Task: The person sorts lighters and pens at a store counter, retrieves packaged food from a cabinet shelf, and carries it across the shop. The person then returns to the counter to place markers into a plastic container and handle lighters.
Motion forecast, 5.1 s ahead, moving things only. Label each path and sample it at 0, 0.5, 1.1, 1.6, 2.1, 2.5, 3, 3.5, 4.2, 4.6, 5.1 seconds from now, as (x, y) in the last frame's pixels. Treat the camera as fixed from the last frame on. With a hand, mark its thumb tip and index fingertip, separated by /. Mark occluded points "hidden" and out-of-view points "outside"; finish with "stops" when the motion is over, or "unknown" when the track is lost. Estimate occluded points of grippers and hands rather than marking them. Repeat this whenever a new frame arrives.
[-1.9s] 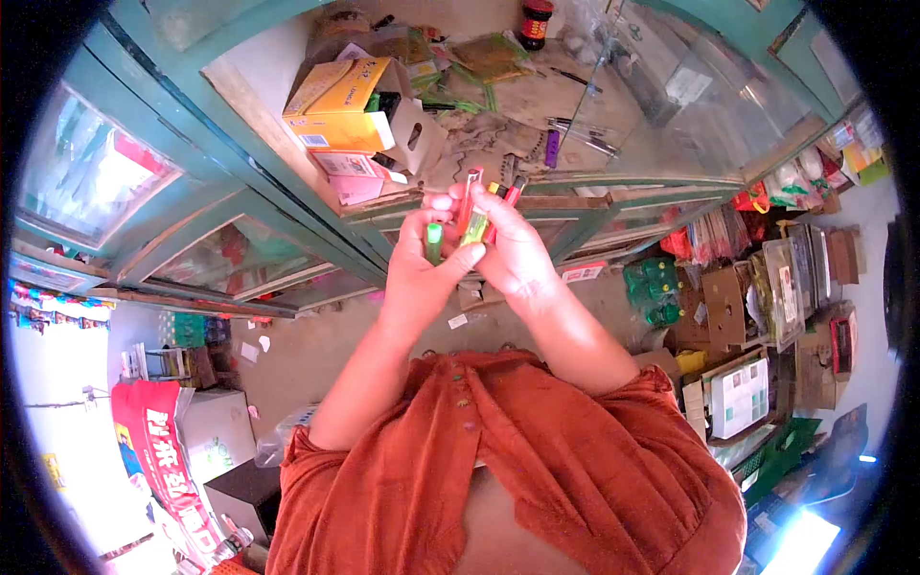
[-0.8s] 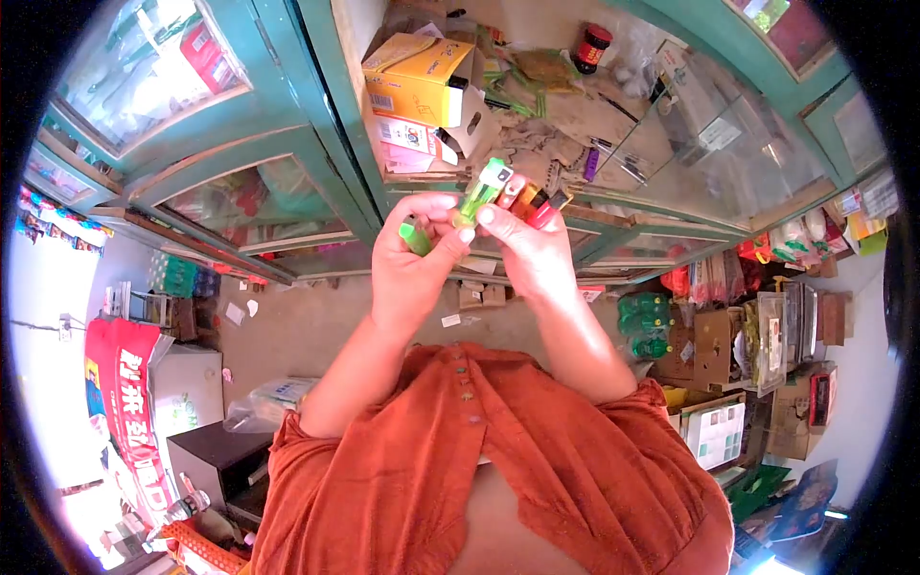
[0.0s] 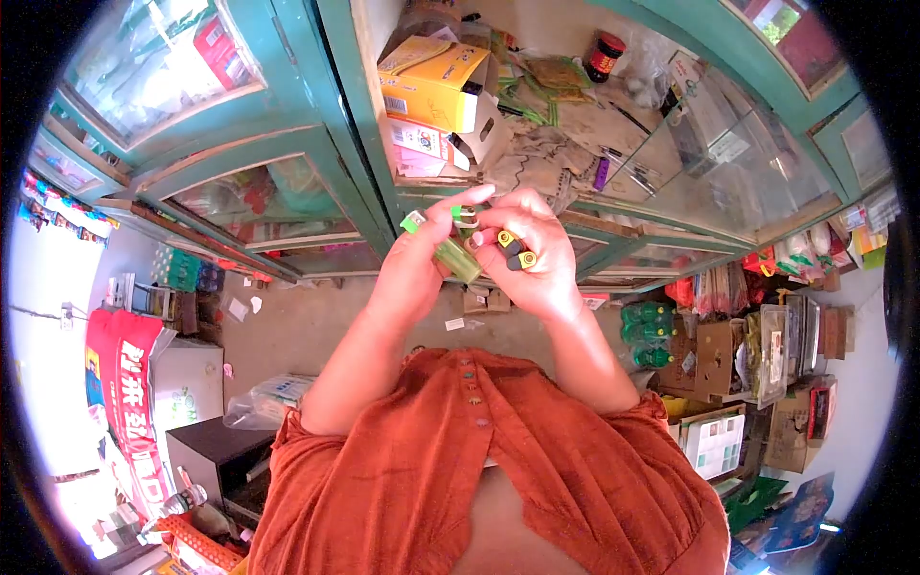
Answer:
red and yellow lighters: (510, 247) (549, 232) (549, 234) (532, 227) (542, 230) (518, 240) (507, 245) (495, 270) (467, 220) (428, 189) (424, 161)
green lighters: (451, 250) (434, 238) (428, 231) (423, 226) (435, 226) (461, 220) (472, 237) (481, 253) (457, 208) (425, 174) (409, 152)
left hand: (448, 212)/(487, 196) (421, 195)/(466, 192) (413, 191)/(455, 202) (396, 185)/(448, 195) (435, 205)/(457, 188) (481, 219)/(483, 208) (488, 237)/(511, 240) (497, 247)/(512, 245) (478, 224)/(487, 212) (443, 204)/(448, 189) (439, 161)/(439, 156)
right hand: (481, 243)/(485, 228) (501, 229)/(505, 211) (505, 232)/(506, 226) (553, 202)/(510, 185) (570, 203)/(521, 181) (529, 216)/(502, 197) (491, 245)/(519, 219) (501, 277)/(506, 224) (538, 110)/(537, 97) (503, 108)/(500, 95) (475, 100)/(485, 102)

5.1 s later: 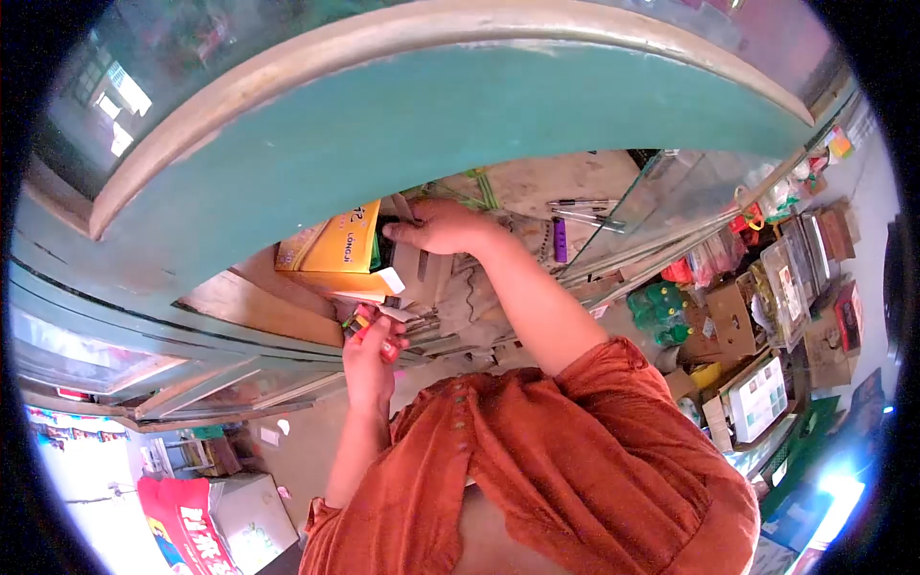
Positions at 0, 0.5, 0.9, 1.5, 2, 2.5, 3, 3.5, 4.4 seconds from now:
red and yellow lighters: (371, 326) (368, 340) (368, 349) (361, 333) (336, 344) (350, 330) (344, 327) (370, 326) (367, 285)
green lighters: (352, 323) (353, 332) (360, 332) (379, 304) (374, 320) (382, 310) (367, 305) (375, 312) (384, 267)
yellow cardboard box: (352, 250) (358, 248) (394, 235) (513, 176) (598, 174) (594, 176) (573, 169) stops
black pen: (430, 208) (430, 208) (430, 208) (430, 208) (422, 211) (413, 214) (404, 218) (392, 235) (508, 204)
bunch of green pens: (474, 190) (474, 190) hidden hidden hidden hidden hidden hidden (440, 203)
left hand: (385, 321)/(383, 311) (388, 329)/(382, 320) (401, 339)/(382, 323) (416, 324)/(405, 298) (405, 349)/(400, 319) (412, 341)/(406, 314) (404, 322)/(388, 304) (418, 324)/(402, 309) (412, 275)/(393, 259)
right hand: (391, 239)/(405, 222) (413, 267)/(416, 242) (443, 267)/(445, 245) (524, 191)/(540, 198) (587, 182)/(596, 187) (562, 177)/(599, 176) (429, 223)/(425, 210) (430, 236)/(429, 223) (437, 211)/(443, 183)

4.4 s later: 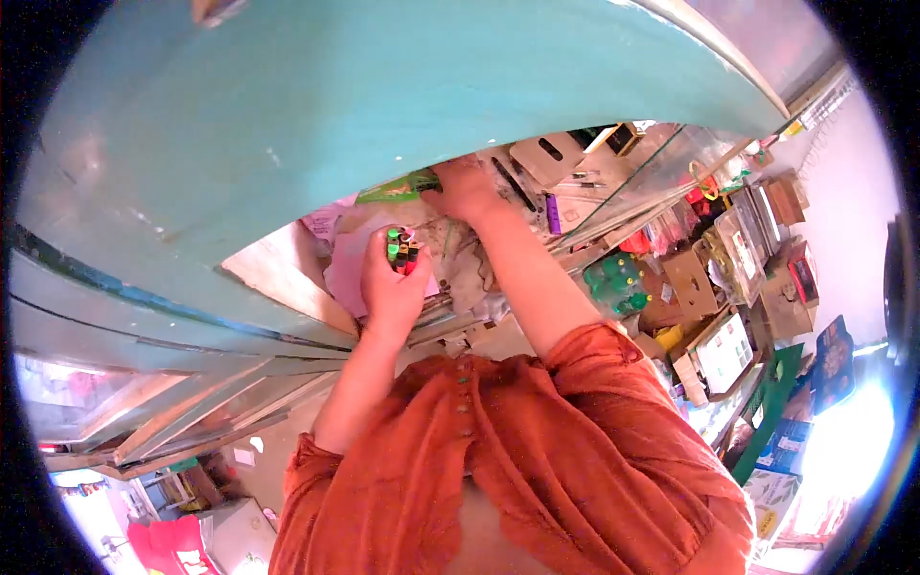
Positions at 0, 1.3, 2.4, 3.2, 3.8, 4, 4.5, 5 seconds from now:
red and yellow lighters: (405, 254) (400, 243) (395, 235) stops
green lighters: (392, 244) (389, 235) hidden (371, 248) stops
bunch of green pens: (428, 181) (435, 185) (419, 270) (429, 310) (430, 312) (426, 315) (434, 277) (427, 298)
left hand: (422, 251)/(400, 235) (402, 244)/(389, 227) (375, 224)/(392, 236) (411, 267)/(425, 276) (410, 272)/(425, 280) (408, 277)/(419, 285) (411, 240)/(424, 227) (381, 256)/(401, 265)
right hand: (432, 188)/(436, 160) (470, 198)/(459, 179) (513, 232)/(492, 208) (485, 185)/(485, 167) (454, 216)/(439, 202) (458, 226)/(446, 212) (437, 250)/(438, 238) (341, 150)/(342, 113)

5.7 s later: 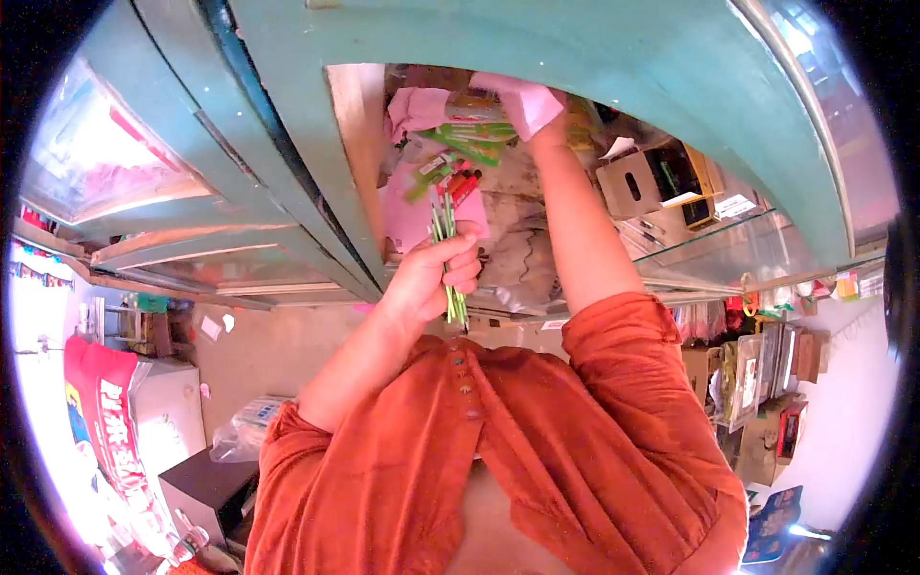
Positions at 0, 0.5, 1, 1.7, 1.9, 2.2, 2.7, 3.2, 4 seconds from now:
bunch of green pens: (448, 262) (432, 270) (442, 286) (453, 268) (472, 279) (435, 279) (403, 278) (437, 283) (452, 270)
pink paper receipt: (520, 103) (429, 160) (463, 188) (488, 331) (508, 320) (501, 310) (482, 285) (473, 232) (463, 226)
left hand: (468, 238)/(475, 230) (453, 251)/(459, 244) (465, 299)/(469, 295) (481, 296)/(477, 239) (501, 323)/(501, 293) (474, 285)/(466, 285) (446, 285)/(442, 260) (444, 282)/(445, 244) (449, 280)/(455, 242)
right hand: (502, 75)/(500, 62) (423, 106)/(427, 73) (480, 143)/(495, 139) (492, 293)/(498, 271) (513, 290)/(523, 266) (525, 290)/(525, 257) (500, 247)/(493, 221) (487, 211)/(494, 197) (451, 198)/(423, 168)

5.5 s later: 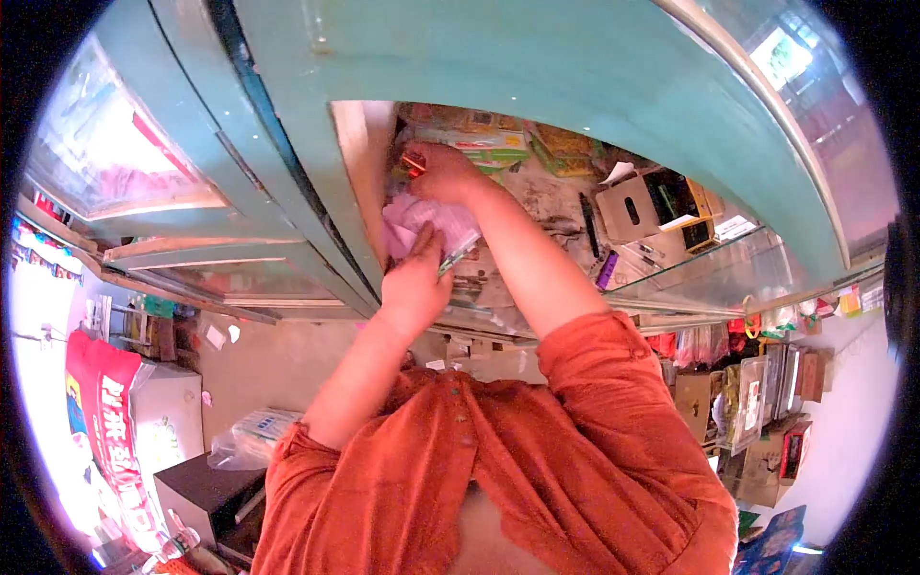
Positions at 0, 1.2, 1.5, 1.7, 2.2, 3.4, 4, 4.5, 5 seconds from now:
red and yellow lighters: (413, 164) (463, 137) (450, 139) (490, 106) (615, 190) (495, 251) (495, 233) hidden hidden
green lighters: hidden (446, 134) (484, 140) (513, 147) (605, 174) (483, 256) (495, 246) hidden hidden
bunch of green pens: (453, 259) (457, 258) (462, 253) (465, 254) (464, 267) (454, 286) (444, 283) (447, 295) (443, 308)
pink paper receipt: (434, 226) (442, 216) (439, 215) (443, 214) (453, 216) stops
thin translucent plastic bag: hidden (426, 135) (422, 153) (434, 140) (505, 206) (468, 241) (490, 230) (467, 233) (559, 152)
left hand: (446, 273)/(435, 236) (451, 274)/(444, 233) (452, 270)/(445, 229) (454, 269)/(447, 227) (447, 286)/(447, 249) (439, 294)/(455, 271) (434, 288)/(448, 269) (442, 296)/(465, 276) (435, 311)/(467, 287)
right hand: (413, 181)/(407, 149) (445, 152)/(451, 128) (439, 157)/(440, 131) (461, 127)/(467, 117) (588, 191)/(602, 157) (504, 273)/(499, 251) (542, 251)/(535, 214) (460, 236)/(460, 218) (636, 83)/(654, 75)

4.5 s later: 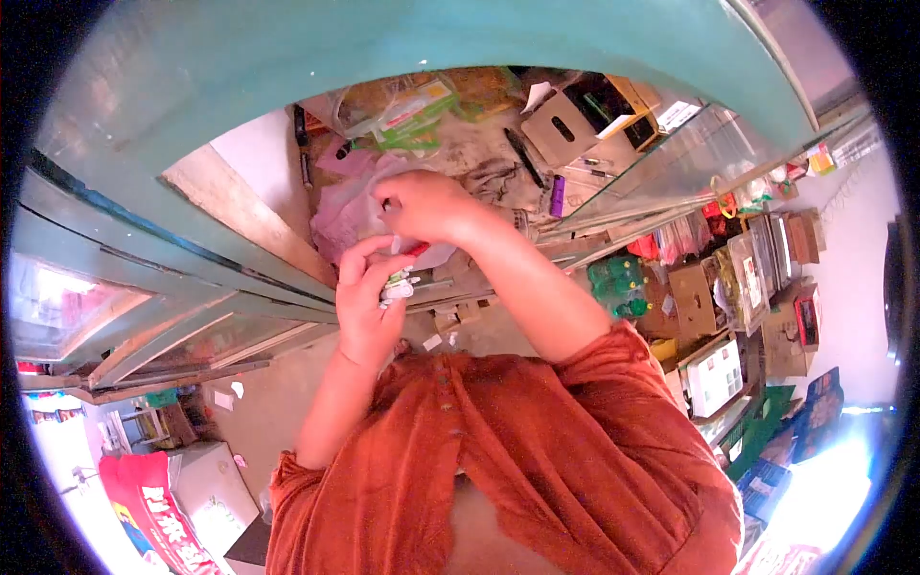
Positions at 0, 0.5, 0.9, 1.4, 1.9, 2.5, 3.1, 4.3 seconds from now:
bunch of green pens: (395, 285) (395, 301) (381, 313) (411, 297) (399, 244) (381, 255) (374, 262) hidden
thin translucent plastic bag: (391, 216) (457, 97) (524, 78) (539, 72) hidden hidden hidden hidden
clear plastic container: (377, 106) (377, 106) (377, 106) (368, 102) (474, 130) (455, 113) stops
green-edged food packets: (410, 112) (410, 112) (410, 112) (410, 112) (410, 112) (381, 129) (395, 118) (409, 226)
left hand: (392, 287)/(405, 260) (390, 305)/(410, 271) (374, 320)/(395, 286) (408, 300)/(422, 279) (397, 256)/(393, 225) (392, 259)/(391, 245) (394, 268)/(396, 251) (338, 216)/(389, 186)
right hand: (391, 219)/(386, 201) outside (543, 19)/(563, 5) (369, 76)/(367, 50) (512, 94)/(493, 81) (374, 120)/(355, 95) (393, 56)/(387, 38) (434, 237)/(458, 160)

